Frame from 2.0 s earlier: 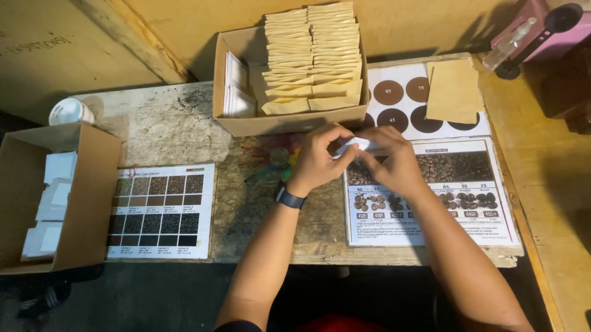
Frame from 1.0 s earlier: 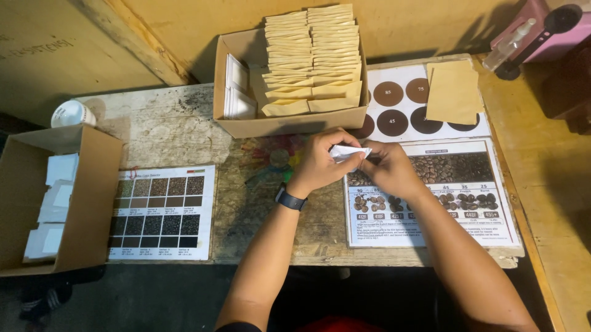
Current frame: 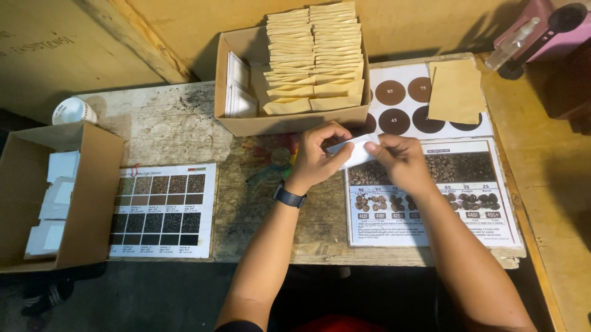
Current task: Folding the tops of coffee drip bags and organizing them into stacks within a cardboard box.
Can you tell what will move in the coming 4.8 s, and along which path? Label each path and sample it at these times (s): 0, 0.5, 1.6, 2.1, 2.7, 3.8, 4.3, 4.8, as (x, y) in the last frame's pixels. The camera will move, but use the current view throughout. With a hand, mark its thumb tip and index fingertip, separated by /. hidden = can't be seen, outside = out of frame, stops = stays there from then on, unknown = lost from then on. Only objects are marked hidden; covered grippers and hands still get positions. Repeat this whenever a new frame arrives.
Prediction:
right hand: (364, 146)/(361, 151) (357, 150)/(356, 139) (355, 150)/(351, 150) (369, 140)/(366, 145) (350, 153)/(351, 155) (362, 144)/(359, 143) (370, 141)/(373, 122) (367, 143)/(365, 144)

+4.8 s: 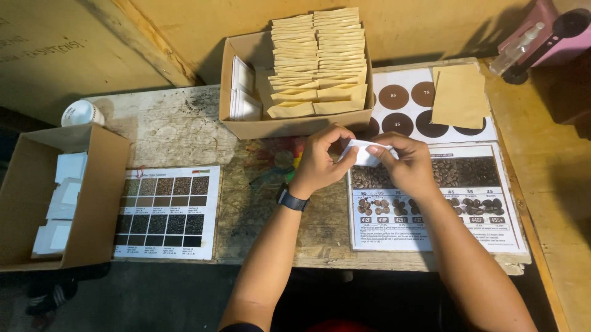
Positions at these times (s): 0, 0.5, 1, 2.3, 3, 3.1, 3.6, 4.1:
white coffee drip bag: (365, 153) (352, 156) (366, 149) (361, 149) (354, 160) (357, 161) (361, 154) (366, 156)
right hand: (370, 147)/(367, 149) (360, 159)/(359, 162) (377, 142)/(371, 146) (373, 146)/(373, 130) (356, 166)/(356, 167) (362, 160)/(362, 163) (371, 152)/(370, 154) (369, 148)/(364, 149)

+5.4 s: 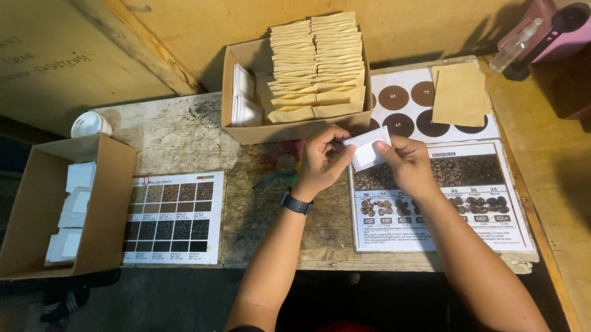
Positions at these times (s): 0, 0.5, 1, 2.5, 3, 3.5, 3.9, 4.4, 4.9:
white coffee drip bag: (367, 148) (354, 158) (362, 151) (362, 137) (375, 127) (366, 138) (372, 143) (382, 136) (363, 150)
left hand: (353, 146)/(350, 141) (365, 156)/(360, 151) (352, 147)/(349, 146) (351, 129)/(351, 127) (353, 134)/(353, 134) (350, 132)/(350, 130) (356, 140)/(355, 136) (368, 154)/(363, 149) (362, 136)/(357, 143)
right hand: (376, 142)/(369, 149) (357, 163)/(357, 165) (372, 147)/(368, 148) (369, 144)/(371, 148) (397, 126)/(391, 126) (388, 130)/(380, 143) (387, 128)/(383, 134) (402, 123)/(395, 125) (375, 150)/(375, 155)

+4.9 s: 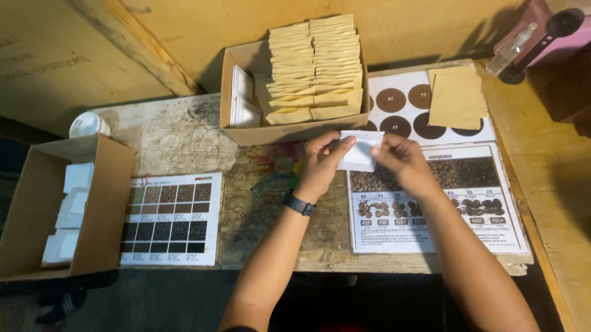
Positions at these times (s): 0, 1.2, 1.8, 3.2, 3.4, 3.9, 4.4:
white coffee drip bag: (360, 150) (363, 147) (366, 156) (376, 145) (378, 137) (356, 151) (366, 146)
left hand: (359, 137)/(354, 144) (355, 135)/(356, 146) (358, 149)/(356, 158) (359, 145)/(362, 149) (366, 149)/(366, 150) (340, 133)/(344, 135) (354, 143)/(352, 138)
right hand: (372, 151)/(372, 155) (367, 147)/(362, 154) (374, 142)/(378, 164) (380, 131)/(374, 143) (385, 130)/(374, 142) (353, 156)/(353, 154) (370, 137)/(371, 142)

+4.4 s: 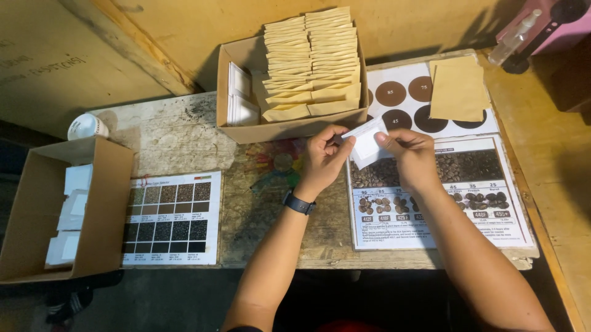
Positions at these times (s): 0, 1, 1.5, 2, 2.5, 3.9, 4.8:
right hand: (371, 133)/(372, 138) (365, 141)/(368, 143) (385, 127)/(386, 135) (376, 132)/(381, 142) (370, 144)/(367, 145) (369, 140)/(367, 141) (374, 135)/(373, 137)

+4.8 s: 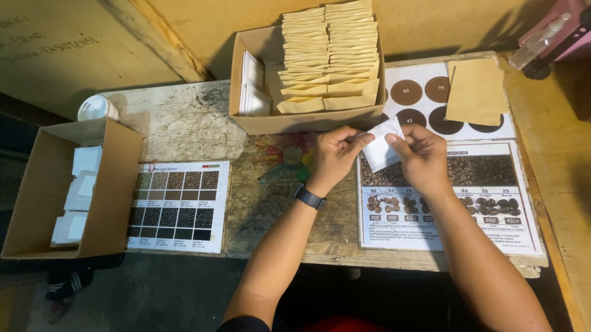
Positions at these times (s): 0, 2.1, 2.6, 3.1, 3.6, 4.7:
right hand: (387, 134)/(385, 135) (387, 134)/(388, 133) (382, 135)/(384, 135) (388, 132)/(389, 132) (390, 128)/(390, 129) (407, 139)/(420, 131)

